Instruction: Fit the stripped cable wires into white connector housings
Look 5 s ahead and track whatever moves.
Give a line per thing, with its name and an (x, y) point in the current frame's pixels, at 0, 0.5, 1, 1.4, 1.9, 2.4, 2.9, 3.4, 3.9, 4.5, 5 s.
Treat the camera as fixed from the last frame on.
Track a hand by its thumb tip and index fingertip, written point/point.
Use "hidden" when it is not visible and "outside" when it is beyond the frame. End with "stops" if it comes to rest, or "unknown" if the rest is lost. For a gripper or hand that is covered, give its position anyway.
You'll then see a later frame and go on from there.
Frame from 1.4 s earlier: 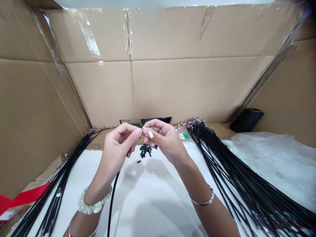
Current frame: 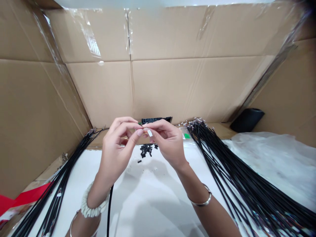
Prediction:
black cable with stripped wires: (112, 190) (113, 187) (109, 186) (109, 187) (109, 187) (106, 199) (106, 202) stops
left hand: (142, 130)/(143, 131) (145, 131)/(145, 132) (141, 131)/(141, 132) (142, 132)/(142, 133) (141, 134)/(143, 134) (140, 135)/(141, 136) (140, 134)/(140, 137) (141, 135)/(143, 136) (141, 135)/(143, 136) (138, 133)/(141, 133) (138, 133)/(141, 133)
right hand: (143, 128)/(143, 128) (143, 127)/(144, 129) (147, 122)/(148, 132) (146, 126)/(151, 129) (145, 130)/(148, 129) (147, 132)/(149, 130) (148, 132)/(150, 131) (147, 132)/(150, 132) (145, 133)/(149, 132) (145, 131)/(146, 130) (144, 128)/(143, 130)

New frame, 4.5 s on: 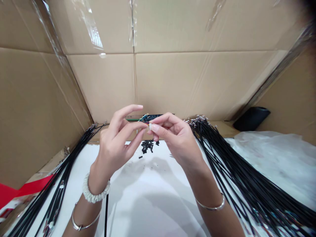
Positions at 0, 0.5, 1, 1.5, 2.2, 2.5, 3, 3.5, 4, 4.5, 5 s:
black cable with stripped wires: (107, 197) (109, 196) (111, 186) (109, 183) (107, 197) (108, 196) (107, 197) (106, 198) (106, 198) (105, 198) (106, 195)
white connector housing: (151, 126) (153, 128) (148, 119) (150, 121) (152, 125) (152, 124) (152, 124) (151, 124) (151, 124) (149, 124) (148, 125)
left hand: (143, 128)/(146, 128) (143, 128)/(146, 128) (133, 124)/(142, 125) (140, 126)/(142, 126) (142, 130)/(144, 130) (143, 128)/(145, 129) (143, 128)/(145, 129) (142, 128)/(145, 129) stops
right hand: (149, 126)/(151, 125) (149, 123)/(148, 125) (145, 125)/(147, 128) (148, 124)/(148, 128) (152, 125)/(152, 132) (152, 124)/(152, 132) (152, 123)/(151, 131) (151, 124)/(152, 131) (150, 124)/(151, 132) (149, 125)/(150, 133) (147, 126)/(148, 134)

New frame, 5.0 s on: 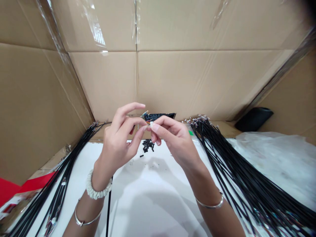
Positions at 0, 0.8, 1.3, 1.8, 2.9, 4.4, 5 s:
black cable with stripped wires: (110, 192) (113, 192) (114, 192) (114, 197) (116, 192) (114, 185) (120, 185)
white connector housing: (152, 124) (161, 132) (161, 132) (162, 133) (158, 132) (156, 131) (153, 132)
left hand: (143, 125)/(144, 126) (151, 132)/(152, 132) (151, 130)/(153, 130) (154, 130)/(153, 126) (146, 128)/(153, 129) (150, 124)/(149, 127) (149, 123)/(149, 124)
right hand: (150, 124)/(151, 132) (158, 119)/(159, 133) (156, 121)/(161, 133) (158, 119)/(161, 131) (143, 135)/(148, 141) (152, 120)/(153, 124) (149, 123)/(150, 127)

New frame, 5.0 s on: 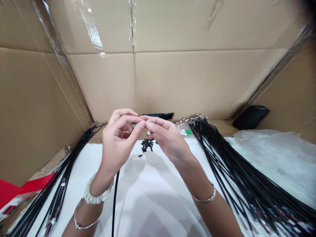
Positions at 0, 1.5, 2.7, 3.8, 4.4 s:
white connector housing: (149, 132) (152, 125) (149, 126) (147, 128) (145, 126)
left hand: (145, 122)/(145, 123) (148, 126)/(144, 135) stops
right hand: (144, 123)/(145, 127) (150, 127)/(153, 131) (147, 128)/(150, 133) (146, 131)/(148, 134) (144, 127)/(147, 132)

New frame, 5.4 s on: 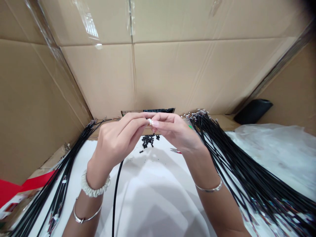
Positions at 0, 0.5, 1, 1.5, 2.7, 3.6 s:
black cable with stripped wires: (118, 178) (120, 177) (133, 171) (136, 173) (130, 192) (128, 192)
left hand: (143, 126)/(150, 124) (144, 124)/(150, 124) (153, 124)/(151, 129) (149, 128)/(148, 134) (144, 128)/(148, 129) (139, 129)/(143, 128)
right hand: (149, 123)/(153, 128) (150, 121)/(153, 126) (151, 122)/(154, 126) (149, 125)/(151, 128) (151, 122)/(160, 134) (147, 119)/(156, 134)

